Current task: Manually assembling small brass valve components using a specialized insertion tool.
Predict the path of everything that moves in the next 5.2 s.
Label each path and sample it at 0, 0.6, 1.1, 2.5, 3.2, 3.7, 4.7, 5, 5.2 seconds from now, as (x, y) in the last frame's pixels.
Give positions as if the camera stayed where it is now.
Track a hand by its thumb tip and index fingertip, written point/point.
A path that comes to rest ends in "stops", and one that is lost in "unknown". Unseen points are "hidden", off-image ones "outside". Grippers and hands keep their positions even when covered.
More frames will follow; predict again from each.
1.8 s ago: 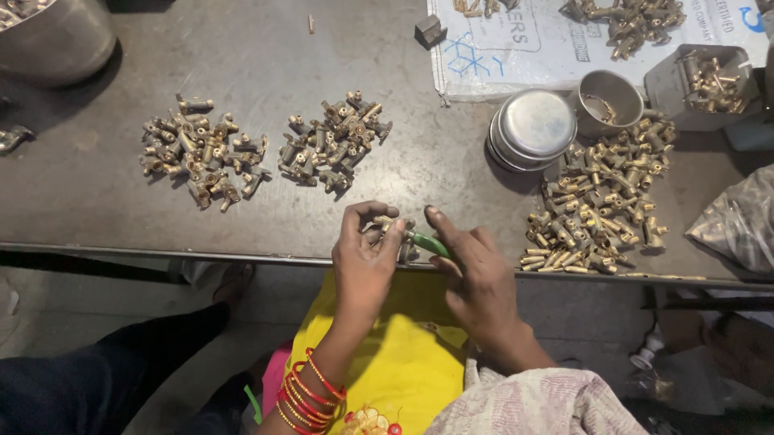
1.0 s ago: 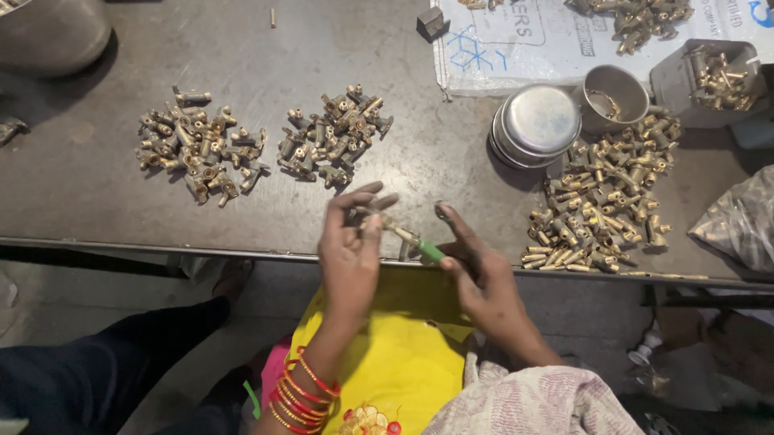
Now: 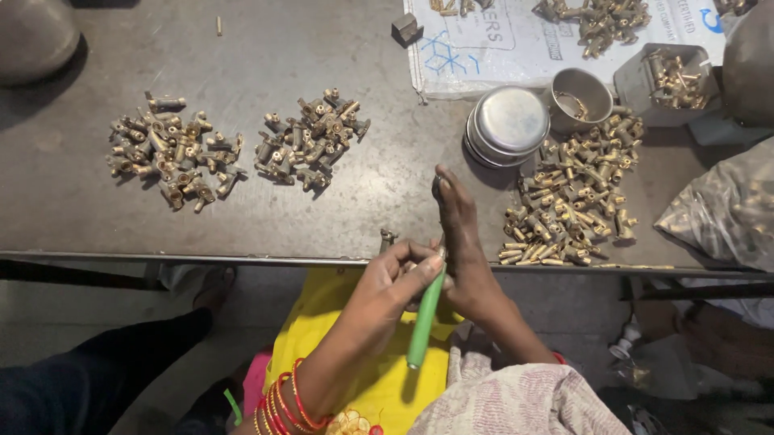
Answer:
green-handled insertion tool: (426, 312) (420, 314) (410, 273) (421, 239) (437, 267) (418, 256) (407, 241) (422, 252) (421, 242)
brass valve body: (406, 267) (403, 266) (375, 246) (395, 215) (338, 193) (392, 237) hidden hidden hidden
brass valve body: (313, 179) (313, 179) (313, 179) (313, 179) (313, 179) (313, 179) (375, 207) (381, 207) (394, 209)
left hand: (432, 262)/(436, 265) (431, 259)/(438, 264) (407, 234)/(406, 230) (395, 222)/(394, 189) (340, 199)/(330, 165) (387, 236)/(393, 213) (375, 225)/(373, 215) (385, 240)/(384, 226) (388, 246)/(393, 231)
right hand: (416, 256)/(444, 182) (403, 247)/(399, 209) (431, 268)/(439, 212) (430, 252)/(446, 196) (445, 258)/(447, 209) (426, 267)/(435, 211) (418, 249)/(428, 196) (431, 239)/(426, 202) (430, 246)/(439, 199)

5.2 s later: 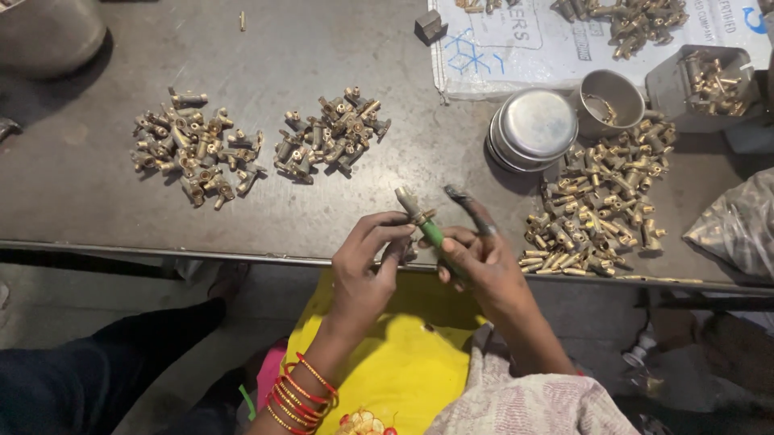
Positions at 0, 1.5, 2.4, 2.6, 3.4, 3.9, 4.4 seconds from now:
green-handled insertion tool: (437, 239) (424, 278) (432, 298) (430, 299) (429, 293) (429, 257) (417, 262)
brass valve body: (411, 205) (391, 250) (407, 258) (405, 257) (405, 250) (374, 227) (369, 216)
left hand: (403, 242)/(409, 228) (417, 236)/(425, 231) (438, 244)/(447, 251) (436, 243)/(444, 253) (436, 242)/(443, 239) (400, 213)/(399, 212) (342, 186)/(365, 183)
right hand: (446, 245)/(457, 196) (446, 275)/(443, 207) (421, 248)/(458, 162) (407, 271)/(450, 182) (460, 229)/(455, 154) (443, 269)/(462, 208) (433, 274)/(451, 209)

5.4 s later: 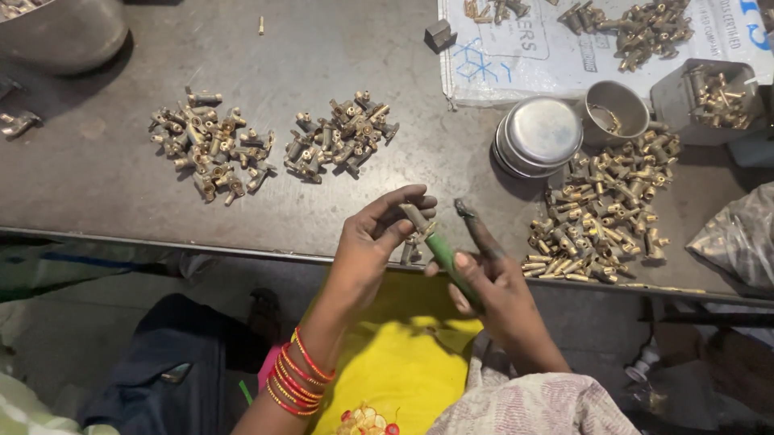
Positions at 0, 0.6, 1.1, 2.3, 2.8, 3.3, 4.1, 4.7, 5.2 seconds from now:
green-handled insertion tool: (445, 259) (444, 257) (443, 252) (466, 237) (427, 237) (430, 243) (428, 256) (436, 283) (435, 283)
brass valve body: (416, 219) (382, 195) (419, 223) hidden hidden hidden hidden hidden hidden
brass valve body: hidden hidden hidden (335, 148) (396, 215) (398, 217) (374, 244) (419, 244) (421, 239)
left hand: (416, 221)/(422, 190) (380, 202)/(376, 170) (412, 222)/(416, 201) (334, 159)/(341, 149) (374, 221)/(387, 204) (398, 217)/(397, 188) (378, 251)/(385, 232) (445, 238)/(450, 243) (447, 231)/(454, 242)
right hand: (460, 260)/(465, 207) (457, 265)/(472, 208) (453, 268)/(469, 207) (475, 253)/(489, 206) (439, 247)/(452, 190) (435, 255)/(460, 195) (440, 267)/(465, 204) (441, 242)/(479, 165) (440, 237)/(483, 158)

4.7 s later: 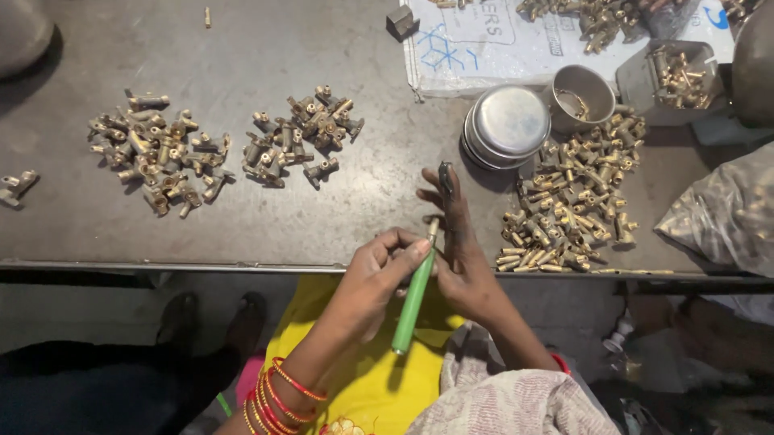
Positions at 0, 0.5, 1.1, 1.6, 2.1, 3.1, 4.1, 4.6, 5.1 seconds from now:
green-handled insertion tool: (415, 296) (414, 298) (412, 279) (419, 243) (420, 237) (436, 256) (476, 192) (416, 237) (423, 235)
brass valve body: (394, 255) (397, 251) (388, 237) (366, 223) (375, 203) (341, 169) (445, 158) hidden hidden
brass valve body: (321, 172) (321, 172) (321, 172) (321, 172) (321, 172) hidden (336, 179) (363, 204) (379, 206)
left hand: (422, 247)/(428, 251) (423, 241)/(432, 251) (412, 229)/(419, 228) (376, 199)/(385, 204) (385, 187)/(391, 181) (341, 173)/(333, 143) (338, 196)/(334, 165) (356, 191)/(347, 192) (385, 214)/(370, 201)
right hand: (418, 251)/(453, 168) (417, 243)/(457, 160) (436, 216)/(438, 153) (431, 247)/(454, 188) (421, 251)/(452, 184) (456, 252)/(429, 268) (493, 203)/(510, 153) (425, 252)/(440, 197) (430, 251)/(429, 195)

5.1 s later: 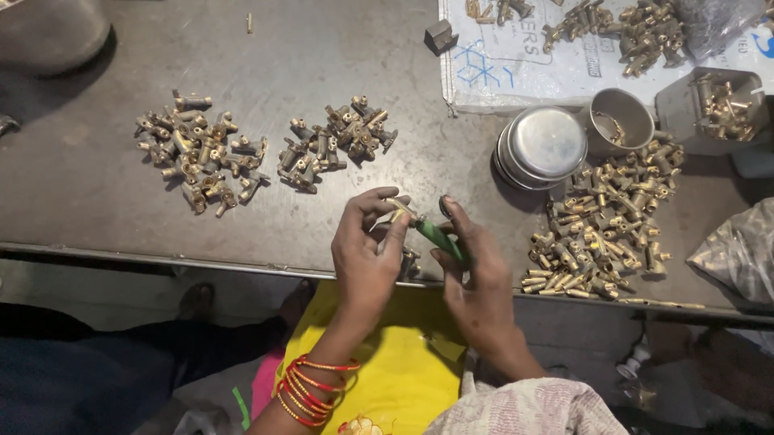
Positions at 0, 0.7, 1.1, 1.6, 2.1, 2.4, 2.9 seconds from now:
green-handled insertion tool: (440, 239) (427, 258) (428, 295) (424, 312) (422, 315) (419, 265) (412, 271)
brass valve body: (399, 209) (387, 259) (401, 259) (405, 262) (408, 267) (386, 238) (362, 213)
left hand: (405, 216)/(392, 203) (393, 258)/(402, 243) (432, 255)/(435, 248) (435, 262)/(439, 265) (439, 265)/(442, 268) (417, 226)/(416, 225) (343, 180)/(366, 181)
right hand: (446, 256)/(450, 200) (437, 272)/(458, 210) (431, 270)/(459, 193) (421, 260)/(454, 191) (420, 238)/(420, 196) (438, 264)/(449, 218) (423, 279)/(439, 219)

